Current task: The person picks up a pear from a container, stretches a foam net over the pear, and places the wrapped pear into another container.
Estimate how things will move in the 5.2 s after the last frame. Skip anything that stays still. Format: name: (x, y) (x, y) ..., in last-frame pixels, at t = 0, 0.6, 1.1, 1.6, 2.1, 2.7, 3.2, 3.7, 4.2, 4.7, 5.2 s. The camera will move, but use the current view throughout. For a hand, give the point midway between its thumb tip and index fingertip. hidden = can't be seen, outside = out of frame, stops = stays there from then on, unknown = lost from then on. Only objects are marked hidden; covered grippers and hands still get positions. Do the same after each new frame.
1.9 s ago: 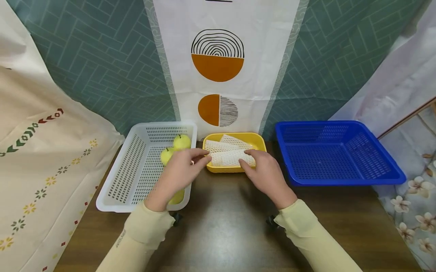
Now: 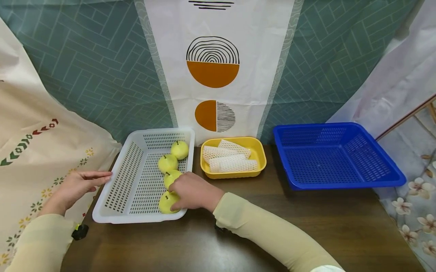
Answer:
yellow-green pear: (168, 202) (168, 202) (168, 203) (167, 203) (163, 200) (175, 180) (214, 166) (243, 173) (244, 174) (245, 180) (246, 185)
left hand: (106, 177) (109, 178) (110, 179) (110, 179) (110, 179) (110, 179) (110, 180) (114, 172) (147, 148) (206, 160) (236, 184)
right hand: (170, 205) (172, 205) (169, 203) (167, 204) (159, 201) (170, 181) (210, 167) (238, 173) (239, 174) (240, 179) (240, 185)

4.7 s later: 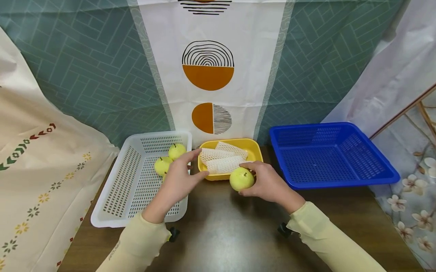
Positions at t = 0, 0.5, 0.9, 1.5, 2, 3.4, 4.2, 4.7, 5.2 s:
yellow-green pear: (242, 180) (242, 185) (243, 190) (241, 193) stops
left hand: (202, 161) (233, 185) (238, 192) (237, 194) (237, 194) (216, 170) (210, 170) stops
right hand: (237, 180) (237, 186) (237, 195) (238, 197) (238, 195) (243, 165) (241, 164) (240, 163) (243, 157)

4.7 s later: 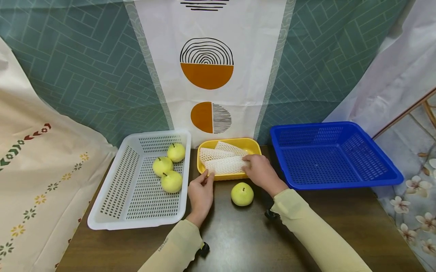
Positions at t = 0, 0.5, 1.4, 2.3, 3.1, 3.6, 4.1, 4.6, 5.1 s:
white foam net sleeve: (227, 165) (228, 164) (233, 160) (226, 146) (231, 156) (238, 174) (243, 182) (230, 174) (240, 186)
left hand: (209, 171) (209, 171) (209, 171) (231, 163) (226, 158) (232, 160) (233, 167) (229, 169) (232, 180)
right hand: (240, 164) (243, 157) (245, 153) (243, 146) (238, 159) (236, 162) (239, 163) (242, 167) (247, 180)

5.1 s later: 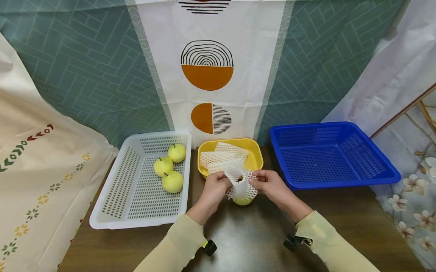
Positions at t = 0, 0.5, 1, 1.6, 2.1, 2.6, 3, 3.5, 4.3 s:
left hand: (233, 180) (232, 183) (228, 186) (227, 186) (226, 183) (226, 185) (226, 187) (224, 187) (230, 191)
right hand: (247, 180) (247, 187) (246, 185) (244, 187) (248, 186) (247, 187) (246, 188) (248, 189) (238, 192)

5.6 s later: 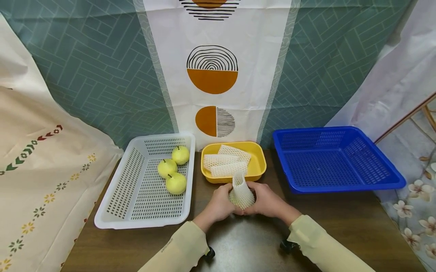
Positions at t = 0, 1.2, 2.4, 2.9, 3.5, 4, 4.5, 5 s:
yellow-green pear: (242, 197) (239, 172) (237, 170) (236, 171) (236, 170) stops
white foam net sleeve: (241, 191) (237, 163) (234, 163) (232, 167) (234, 162) (237, 160) stops
left hand: (240, 200) (227, 168) (223, 166) (221, 166) (222, 169) (224, 161) (233, 164) (232, 167)
right hand: (238, 200) (238, 167) (244, 156) (243, 161) (246, 162) (246, 161) (247, 158) (238, 158)

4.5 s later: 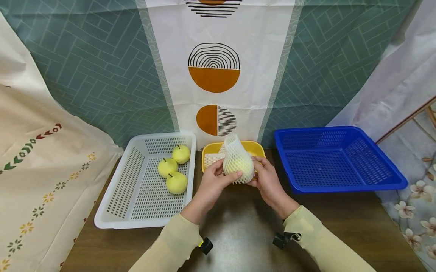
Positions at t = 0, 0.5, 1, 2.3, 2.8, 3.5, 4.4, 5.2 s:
yellow-green pear: (239, 168) (240, 167) (241, 166) (243, 164) (236, 161) (236, 160) (237, 159) (233, 155)
white foam net sleeve: (238, 161) (240, 159) (241, 159) (242, 157) (236, 155) (236, 154) (236, 155) (233, 153)
left hand: (235, 164) (233, 167) (233, 171) (234, 167) (228, 160) (227, 162) (224, 162) (223, 155)
right hand: (248, 158) (240, 158) (239, 160) (235, 160) (234, 160) (232, 164) (237, 157) (239, 155)

